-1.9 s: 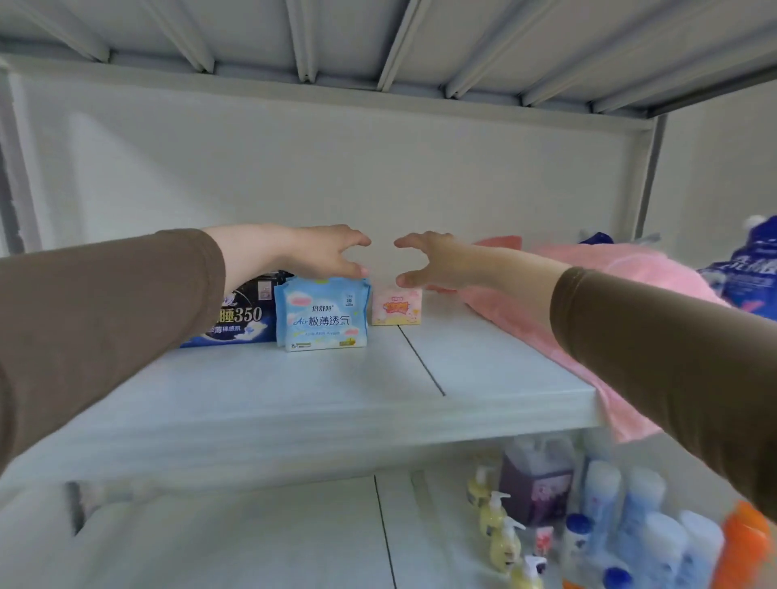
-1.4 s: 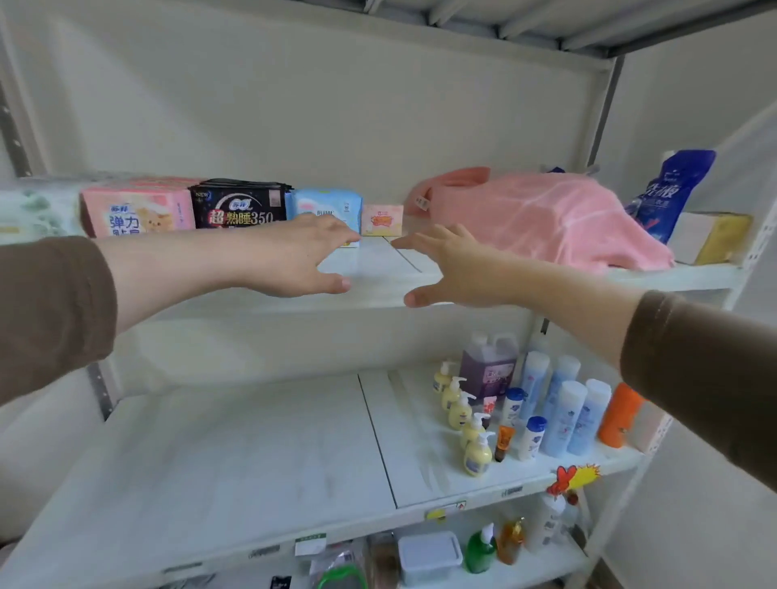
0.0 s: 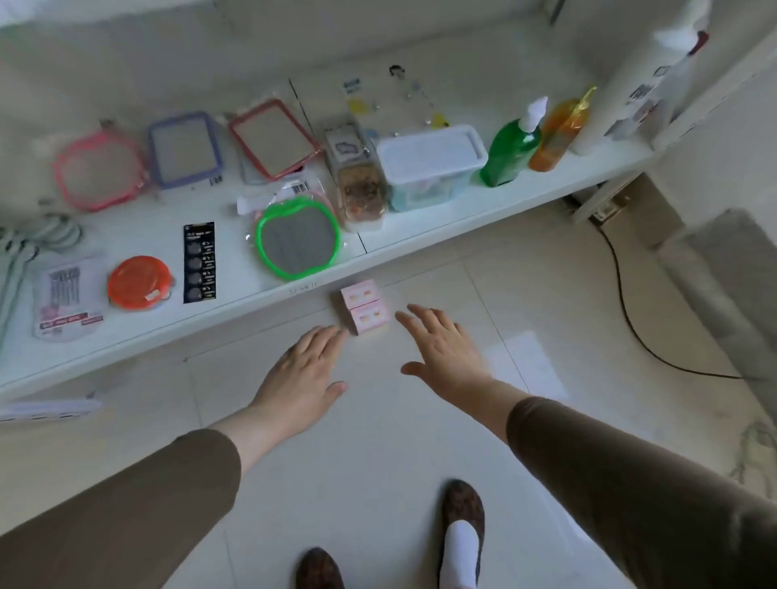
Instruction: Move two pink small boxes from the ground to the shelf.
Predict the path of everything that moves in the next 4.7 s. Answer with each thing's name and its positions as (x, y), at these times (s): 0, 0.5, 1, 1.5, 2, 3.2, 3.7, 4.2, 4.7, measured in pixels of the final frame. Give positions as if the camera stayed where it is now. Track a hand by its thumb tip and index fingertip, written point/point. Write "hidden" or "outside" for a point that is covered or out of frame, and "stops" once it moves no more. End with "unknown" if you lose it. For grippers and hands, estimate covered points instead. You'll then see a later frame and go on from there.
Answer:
small pink box: (359, 294) (359, 294) (365, 296) (367, 302) (386, 309) hidden hidden hidden hidden
small pink box: (369, 317) (369, 317) (377, 320) (400, 328) (470, 318) hidden hidden hidden hidden
left hand: (347, 376)/(342, 323) (354, 331)/(348, 301) (355, 305)/(355, 285) (355, 316)/(357, 292) (370, 324)/(367, 289) unknown
right hand: (402, 364)/(400, 307) (387, 335)/(384, 301) (385, 334)/(382, 310) (409, 337)/(409, 314) (469, 326)/(471, 288) unknown

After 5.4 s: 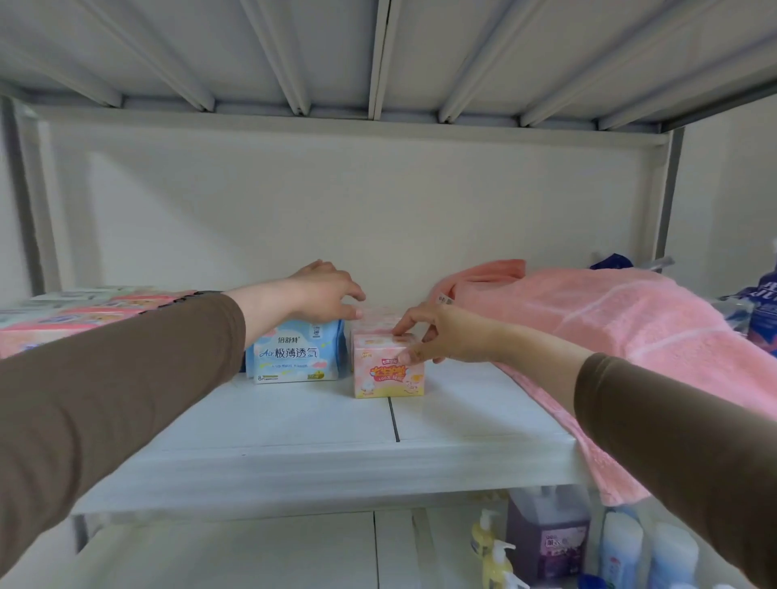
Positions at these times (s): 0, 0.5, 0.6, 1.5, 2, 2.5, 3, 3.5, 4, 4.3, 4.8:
small pink box: (388, 366) (382, 362) (382, 362) (375, 351) stops
left hand: (364, 308)/(365, 292) (355, 300)/(356, 293) (354, 298)/(355, 293) (347, 296)/(345, 288) (337, 280)/(333, 271) (334, 277)/(328, 272) (327, 278)/(322, 273) (295, 275)/(293, 269) (279, 332)/(286, 309) (282, 333)/(291, 310) (180, 271)/(192, 248)
right hand: (400, 358)/(397, 337) (390, 353)/(390, 331) (390, 352)/(389, 331) (382, 303)/(394, 290) (402, 275)/(398, 307) (395, 279)/(376, 317) (392, 279)/(380, 317) (376, 262)/(394, 287) (309, 313)/(325, 314) (312, 313)/(322, 314) (268, 265)/(282, 259)

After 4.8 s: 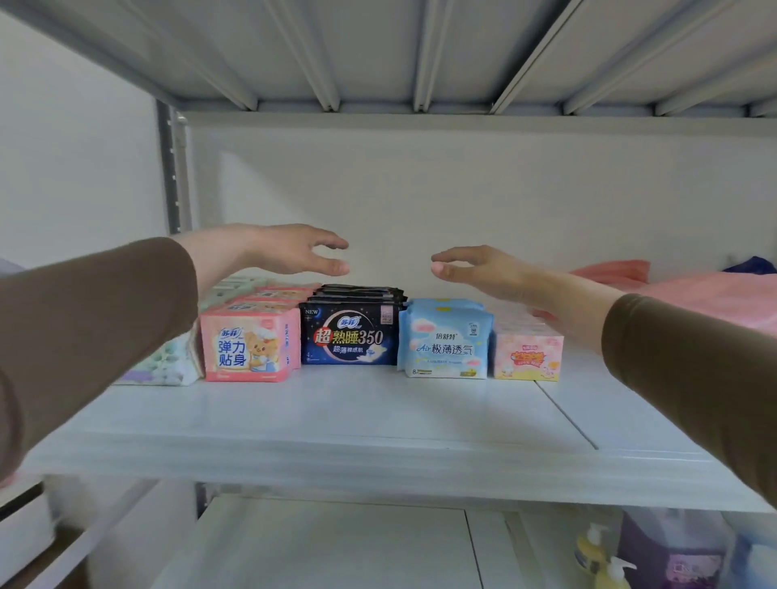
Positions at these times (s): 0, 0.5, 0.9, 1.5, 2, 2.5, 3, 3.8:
left hand: (351, 266)/(347, 244) (263, 302)/(269, 287) (266, 314)/(278, 305) (173, 252)/(189, 252) (129, 255)/(143, 279) (141, 255)/(167, 296) (169, 243)/(180, 276) (189, 254)/(205, 281)
right hand: (433, 263)/(431, 256) (338, 293)/(355, 291) (333, 304)/(357, 314) (266, 270)/(286, 258) (124, 312)/(174, 287) (119, 315)/(175, 302) (120, 308)/(174, 290) (120, 305)/(164, 303)

